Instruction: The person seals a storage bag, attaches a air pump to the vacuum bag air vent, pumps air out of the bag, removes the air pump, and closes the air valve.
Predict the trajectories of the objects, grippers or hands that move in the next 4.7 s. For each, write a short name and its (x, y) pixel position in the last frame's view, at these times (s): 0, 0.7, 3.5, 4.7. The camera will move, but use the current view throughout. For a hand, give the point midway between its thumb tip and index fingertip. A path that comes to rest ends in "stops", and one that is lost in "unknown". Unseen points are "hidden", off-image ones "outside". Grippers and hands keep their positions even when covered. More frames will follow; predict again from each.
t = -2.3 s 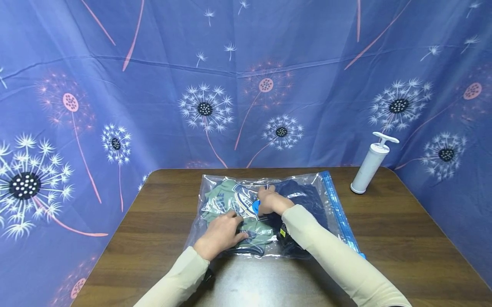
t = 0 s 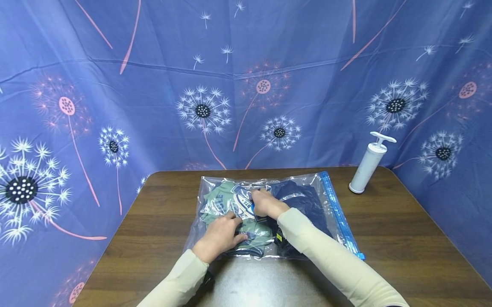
round blue valve cap: (254, 207) (254, 206) (401, 218) (401, 218)
right hand: (260, 207) (261, 211) (390, 177) (374, 147)

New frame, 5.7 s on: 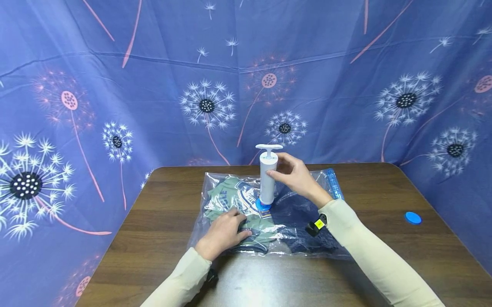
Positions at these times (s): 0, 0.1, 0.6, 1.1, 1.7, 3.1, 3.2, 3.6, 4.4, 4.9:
left hand: (252, 227) (253, 227) (253, 227) (252, 228) (253, 227) (253, 223) (253, 217) (262, 193) (270, 194) (269, 194)
right hand: (273, 164) (270, 167) (266, 172) (266, 174) (268, 171) (264, 169) (264, 169) (265, 168) (267, 170) (262, 168)

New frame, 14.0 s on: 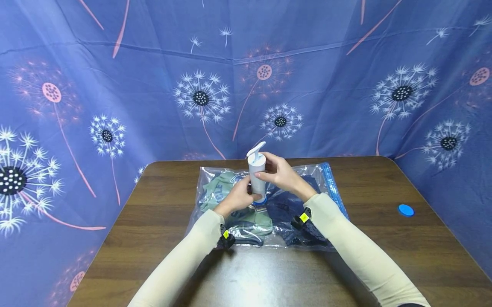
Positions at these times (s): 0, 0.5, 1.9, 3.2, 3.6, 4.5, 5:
left hand: (265, 189) (263, 189) (265, 187) (247, 218) stops

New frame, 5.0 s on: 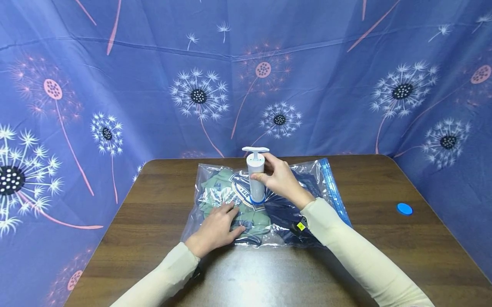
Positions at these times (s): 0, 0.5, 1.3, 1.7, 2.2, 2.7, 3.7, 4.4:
left hand: (245, 219) (245, 219) (261, 186) (266, 183) stops
right hand: (256, 167) (257, 168) (258, 168) (255, 167) (257, 157) (258, 150) stops

